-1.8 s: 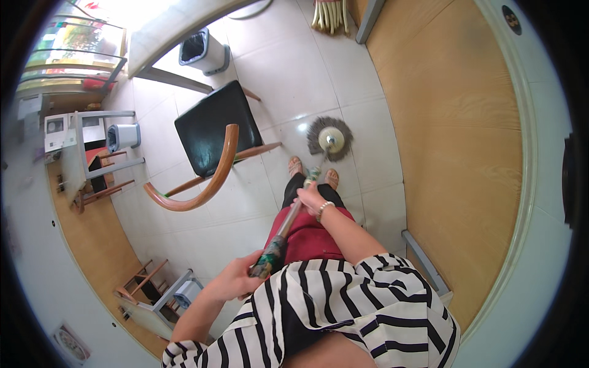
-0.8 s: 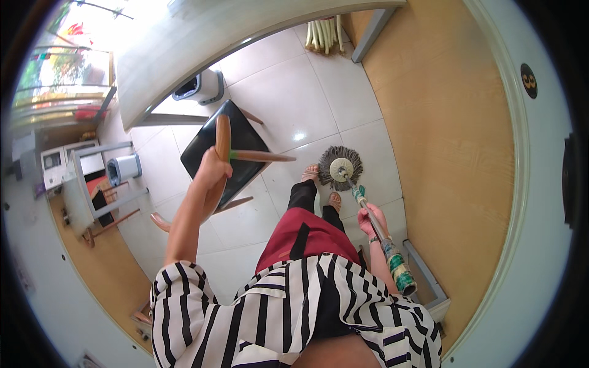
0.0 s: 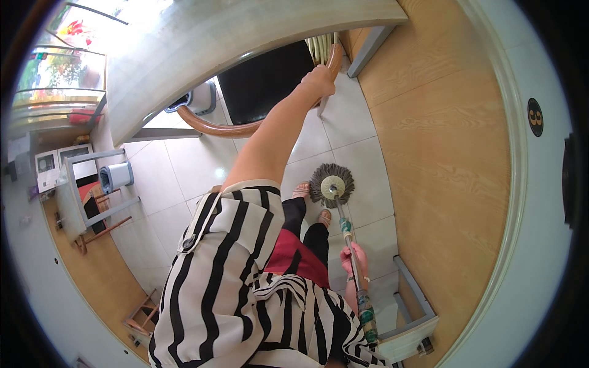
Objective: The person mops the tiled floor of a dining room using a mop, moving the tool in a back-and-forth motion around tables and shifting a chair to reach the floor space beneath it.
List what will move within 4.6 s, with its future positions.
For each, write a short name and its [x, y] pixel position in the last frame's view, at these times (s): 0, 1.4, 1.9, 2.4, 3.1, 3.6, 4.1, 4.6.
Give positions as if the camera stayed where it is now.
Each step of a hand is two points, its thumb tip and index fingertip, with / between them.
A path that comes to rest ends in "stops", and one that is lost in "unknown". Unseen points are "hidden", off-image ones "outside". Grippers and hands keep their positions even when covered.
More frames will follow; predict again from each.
spin mop with round gray head: [345, 224] [333, 256] [329, 311] [323, 298] [333, 305] [328, 286] [348, 307] [348, 321]
wooden chair with black seat: hidden hidden hidden hidden outside outside [335, 323] [324, 313]
left hand: [329, 91]/[320, 78] [360, 324]/[367, 316] [320, 310]/[321, 306] [316, 301]/[314, 295] [274, 287]/[276, 285] [264, 285]/[270, 279] [355, 312]/[356, 304] [362, 323]/[360, 316]
right hand: [354, 242]/[350, 245] [335, 234]/[334, 237] unknown

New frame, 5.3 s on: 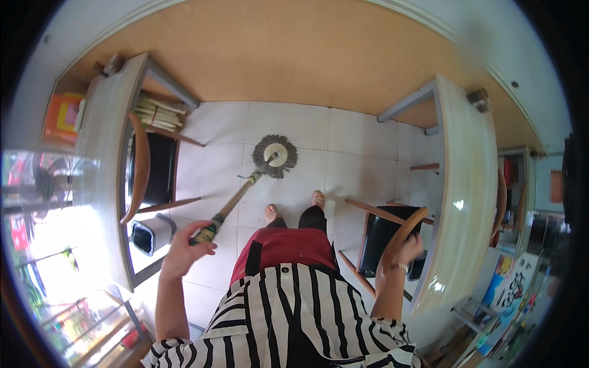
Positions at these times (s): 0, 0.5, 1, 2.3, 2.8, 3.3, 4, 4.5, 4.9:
spin mop with round gray head: [255, 177] [214, 197] [184, 137] [352, 124] [261, 158] [243, 185] [389, 131] [416, 135] [425, 146]
wooden chair with black seat: [388, 241] [398, 233] stops
left hand: [213, 245]/[212, 223] [151, 314]/[150, 308] [170, 238]/[161, 216] [300, 176]/[308, 155] [222, 256]/[215, 231] [232, 290]/[217, 271] [323, 144]/[338, 130] [372, 151]/[383, 140] [395, 155]/[401, 148]
right hand: [413, 237]/[413, 236] [213, 199]/[216, 204] [187, 164]/[186, 169] [330, 147]/[331, 148] [243, 193]/[251, 192] [228, 220]/[236, 220] [358, 134]/[357, 136] [395, 141]/[394, 143] [408, 152]/[407, 154]

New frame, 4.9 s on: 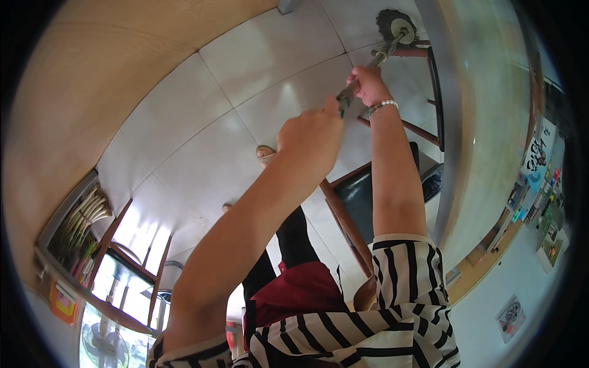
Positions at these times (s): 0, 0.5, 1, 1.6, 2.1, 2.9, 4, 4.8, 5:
spin mop with round gray head: [380, 56] [253, 182] [338, 141] [412, 129] [304, 195] [310, 199] [268, 285] [280, 260] [293, 271]
left hand: [312, 144]/[322, 107] [189, 333]/[185, 310] [213, 275]/[223, 238] [308, 208]/[345, 179] [218, 314]/[235, 294] [271, 319]/[266, 304] [305, 345]/[292, 338] [301, 332]/[289, 323] [305, 347]/[294, 339]
right hand: [347, 69]/[348, 72] [223, 201]/[225, 207] [297, 149]/[294, 157] [355, 126]/[354, 127] [268, 192]/[268, 198] [276, 211]/[275, 218] [277, 294]/[283, 293] [277, 255]/[277, 246] [286, 273]/[290, 270]

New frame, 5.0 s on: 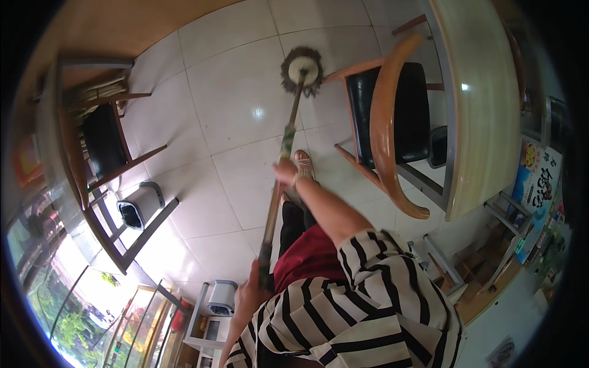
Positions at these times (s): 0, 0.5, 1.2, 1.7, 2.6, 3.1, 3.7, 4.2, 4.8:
spin mop with round gray head: [287, 141] [319, 137] [308, 176] [235, 205] [236, 202] [252, 207] [254, 214] [280, 215] [408, 89]
wooden chair with black seat: [387, 115] [387, 115] [387, 115] [387, 115] [369, 81] [318, 41] [290, 38] stops
left hand: [267, 282]/[255, 255] [277, 267]/[273, 242] [223, 266]/[231, 243] [201, 324]/[198, 305] [205, 322]/[197, 302] [234, 326]/[224, 307] [225, 332]/[216, 313] [230, 325]/[224, 304] [372, 161]/[380, 128]
right hand: [275, 169]/[280, 171] [305, 161]/[305, 168] [292, 179]/[295, 181] [248, 218]/[250, 207] [330, 77]/[338, 65] [230, 59]/[232, 54] [243, 176]/[249, 160] [262, 228]/[267, 224] [383, 100]/[390, 96]

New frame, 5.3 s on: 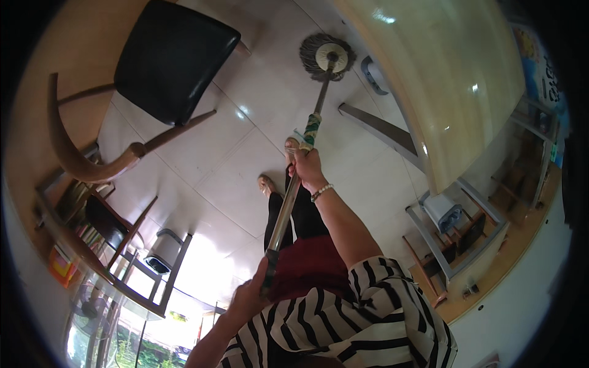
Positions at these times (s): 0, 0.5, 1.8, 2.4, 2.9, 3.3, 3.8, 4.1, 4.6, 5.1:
spin mop with round gray head: [312, 129] [337, 72] [261, 190] [280, 164] [255, 237] [209, 246] [178, 262] [186, 254] [182, 251] [177, 252]
wooden chair with black seat: [172, 66] [172, 66] [172, 66] [172, 66] [172, 66] [172, 66] [165, 54] [185, 38] [296, 36] [303, 16]
left hand: [275, 293]/[263, 252] [297, 133]/[310, 108] [205, 313]/[203, 292] [236, 289]/[229, 268] [199, 321]/[201, 310] [202, 350]/[194, 337] [191, 356]/[182, 344] [192, 353]/[191, 344] [189, 354]/[171, 340] [181, 352]/[166, 338]
right hand: [297, 146]/[296, 152] [333, 77]/[334, 80] [247, 208]/[249, 210] [275, 171]/[279, 170] [256, 231]/[254, 232] [215, 250]/[220, 254] [136, 169]/[135, 143] [185, 122]/[190, 93] [323, 144]/[338, 120] [338, 98]/[343, 64]

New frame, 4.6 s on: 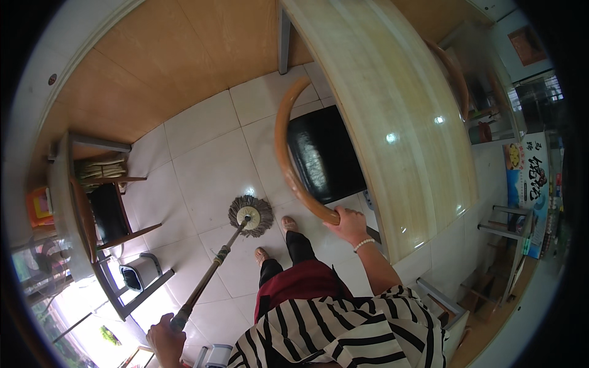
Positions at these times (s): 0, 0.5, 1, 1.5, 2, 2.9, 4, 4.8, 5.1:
spin mop with round gray head: [222, 255] [220, 254] [214, 273] [206, 274] [223, 282] [166, 159] [270, 285] [174, 255] [185, 272]
wooden chair with black seat: [324, 155] [331, 143] [324, 136] [325, 140] [319, 132] stops
left hand: [181, 336]/[170, 318] [175, 330]/[167, 314] [186, 352]/[178, 338] [192, 355]/[183, 341] [229, 367]/[217, 356] [164, 209]/[161, 201] [343, 344]/[329, 343] [220, 289]/[210, 286] [238, 300]/[227, 300]
right hand: [327, 222]/[337, 211] [341, 199]/[348, 183] [334, 182]/[350, 176] [343, 188]/[358, 174] [229, 294]/[232, 305] [183, 164]/[185, 165] [290, 292]/[300, 293] [198, 254]/[203, 256] [205, 268]/[214, 268]

